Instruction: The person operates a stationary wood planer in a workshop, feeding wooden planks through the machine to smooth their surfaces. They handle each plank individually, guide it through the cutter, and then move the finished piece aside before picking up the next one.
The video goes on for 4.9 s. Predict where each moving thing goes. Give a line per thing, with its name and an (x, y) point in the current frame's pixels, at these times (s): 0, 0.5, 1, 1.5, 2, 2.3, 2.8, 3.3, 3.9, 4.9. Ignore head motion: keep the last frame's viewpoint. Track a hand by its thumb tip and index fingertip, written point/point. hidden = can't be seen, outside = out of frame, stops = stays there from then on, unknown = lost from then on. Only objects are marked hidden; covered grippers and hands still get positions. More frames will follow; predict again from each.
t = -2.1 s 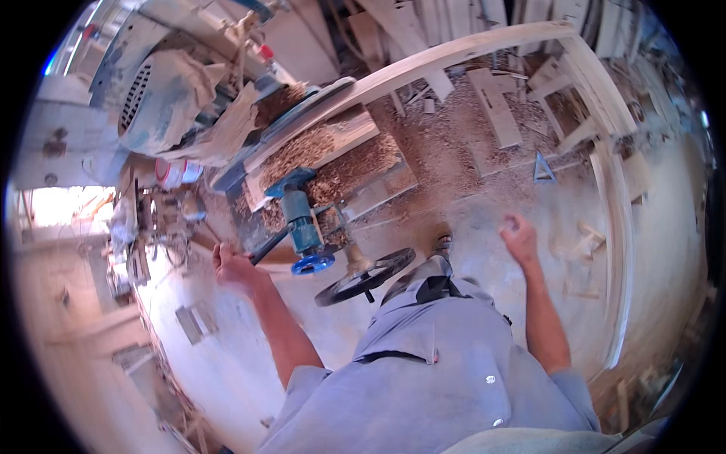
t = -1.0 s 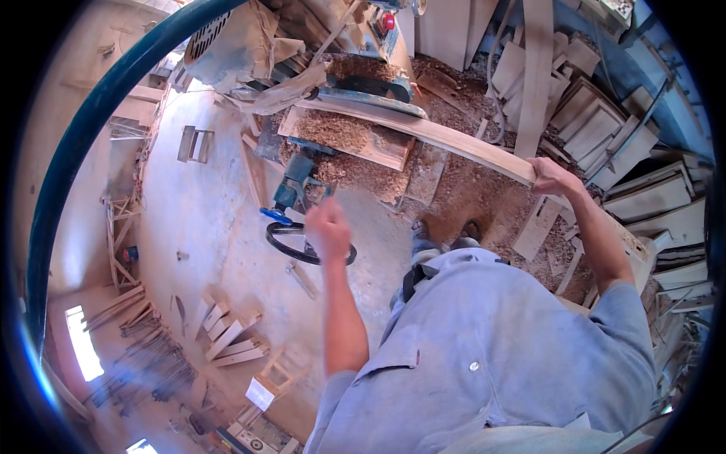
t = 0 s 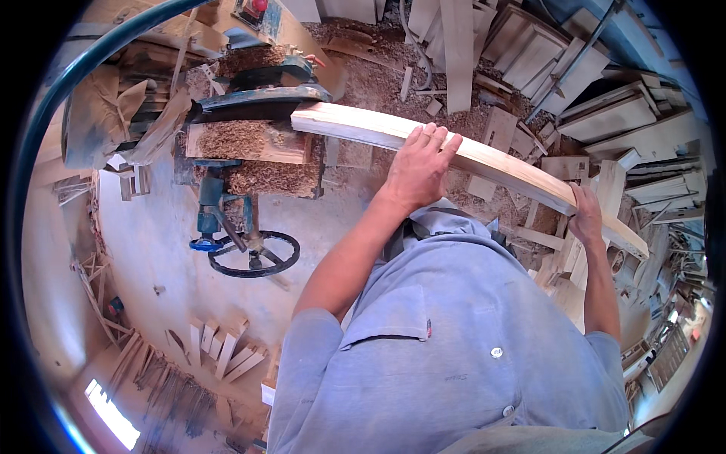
long curved wooden plank with mortises: (499, 166) (495, 166) (462, 148) (403, 114) (395, 111) (394, 111) (399, 117) (400, 122) (410, 118) (384, 104)
short metal clamp handle: (229, 229) (229, 229) (229, 229) (229, 229) (229, 229) (227, 226) (200, 225) (187, 221) (186, 219) (186, 209)
left hand: (443, 168)/(456, 137) (335, 147)/(326, 111) (389, 154)/(363, 121) (306, 150)/(268, 150) (248, 214)/(225, 216) (235, 226)/(223, 227) (162, 230)/(160, 233) (152, 213)/(148, 214) (157, 209)/(153, 209) (165, 195)/(168, 179)
right hand: (581, 213)/(573, 185) (577, 212)/(571, 182) (570, 207)/(558, 185) (489, 138)/(472, 112) (487, 144)/(466, 122) (486, 144)/(467, 122) (490, 144)/(470, 128) (488, 140)/(470, 127) (480, 143)/(467, 107) (277, 282)/(273, 269)

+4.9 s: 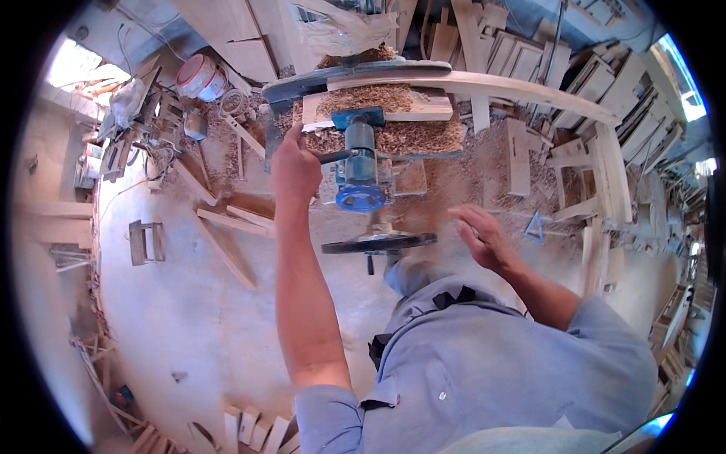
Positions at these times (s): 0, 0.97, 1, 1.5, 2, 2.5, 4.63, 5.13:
black spoked handwheel: (379, 243) (358, 254) (361, 257) (387, 263) (389, 272) (416, 256) (379, 248) (381, 250)
short metal clamp handle: (331, 157) (331, 147) (332, 146) (342, 156) (345, 162) (355, 160) (332, 169) (332, 169)
left hand: (300, 139)/(300, 126) (346, 245)/(350, 249) (350, 248)/(354, 251) (363, 260)/(367, 260) (369, 260)/(376, 262) (368, 248)/(373, 244) (335, 251)/(332, 247) (333, 253)/(334, 251)
right hand: (459, 229)/(453, 215) (293, 183)/(293, 171) (295, 182)/(295, 170) (303, 184)/(300, 175) (299, 181)/(300, 177) (297, 183)/(294, 171) unknown

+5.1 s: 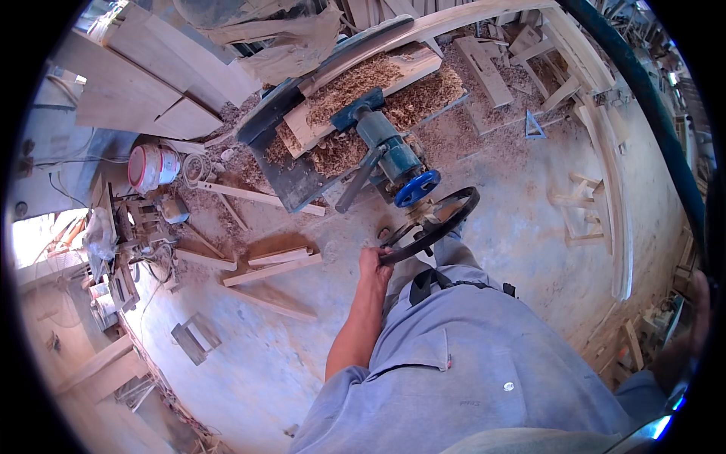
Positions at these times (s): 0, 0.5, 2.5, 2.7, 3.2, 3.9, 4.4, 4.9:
long teal machine lever: hidden (628, 103) (626, 132) (543, 146) (474, 105) (595, 126) (462, 91) (483, 99)

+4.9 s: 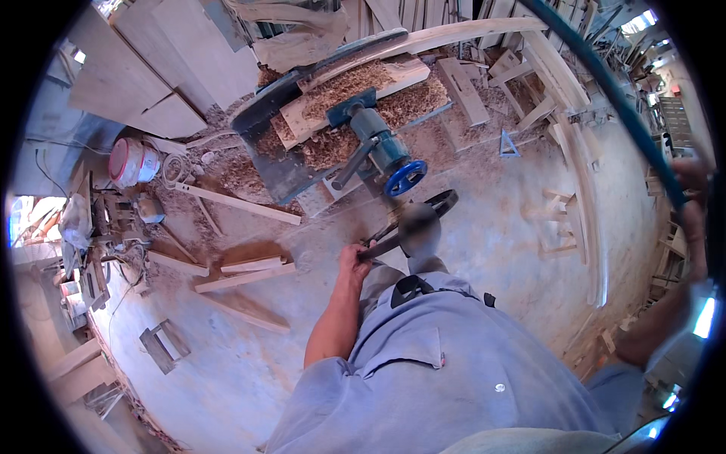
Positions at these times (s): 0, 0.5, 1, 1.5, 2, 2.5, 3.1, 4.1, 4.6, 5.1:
long teal machine lever: (479, 87) (515, 85) (475, 92) (490, 84) (490, 84) (454, 88) (459, 82) (459, 103) (448, 97) (470, 97)

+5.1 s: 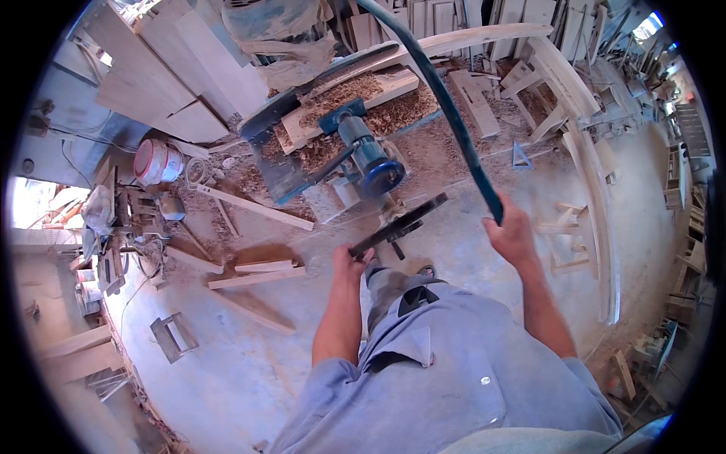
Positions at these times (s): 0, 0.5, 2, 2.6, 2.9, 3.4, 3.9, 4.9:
long curved wooden plank with mortises: (431, 47) (431, 47) (442, 54) (463, 45) (536, 69) (603, 193) (591, 231) (597, 217)
long teal machine lever: (445, 100) hidden outside stops
short metal clamp handle: (329, 168) hidden (312, 208) (410, 130) (402, 126) hidden hidden hidden
left hand: (354, 246)/(357, 245) (329, 231)/(337, 229) (262, 224)/(270, 222) (441, 128)/(436, 125) (499, 156)/(492, 155) (499, 132)/(493, 130) (539, 144)/(536, 145) (576, 210)/(568, 206)
right hand: (490, 218)/(495, 195) (534, 174)/(532, 160) (491, 37)/(483, 42) (496, 34)/(492, 37) (585, 67)/(576, 68) (632, 223)/(627, 223) (604, 284)/(596, 282) (599, 256)/(594, 258)

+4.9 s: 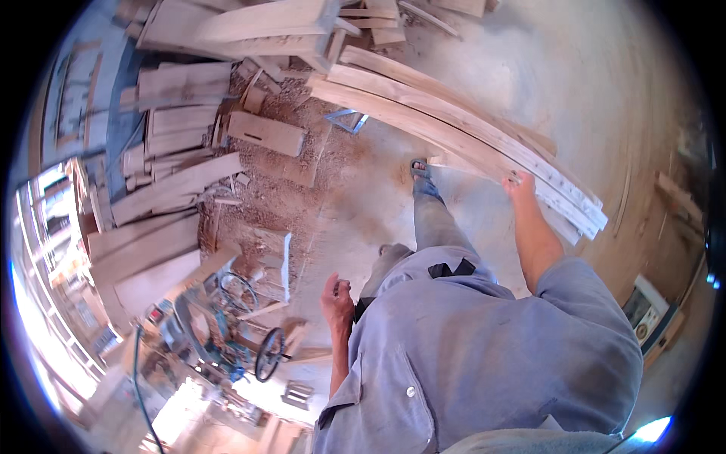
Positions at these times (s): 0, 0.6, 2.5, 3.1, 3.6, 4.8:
long curved wooden plank with mortises: (465, 142) (387, 124) hidden hidden hidden hidden
shorter curved wooden plank: (309, 354) (309, 354) (309, 354) (309, 354) (309, 354) (290, 385)
left hand: (343, 284)/(338, 276) (397, 351)/(392, 348) (332, 414)/(335, 412) (330, 403)/(332, 401) (334, 397)/(337, 398) (337, 397)/(338, 396)
right hand: (519, 171)/(516, 172) (388, 189)/(388, 188) (304, 360)/(304, 354) (292, 373)/(293, 370) (315, 360)/(316, 357) (289, 385)/(296, 390)

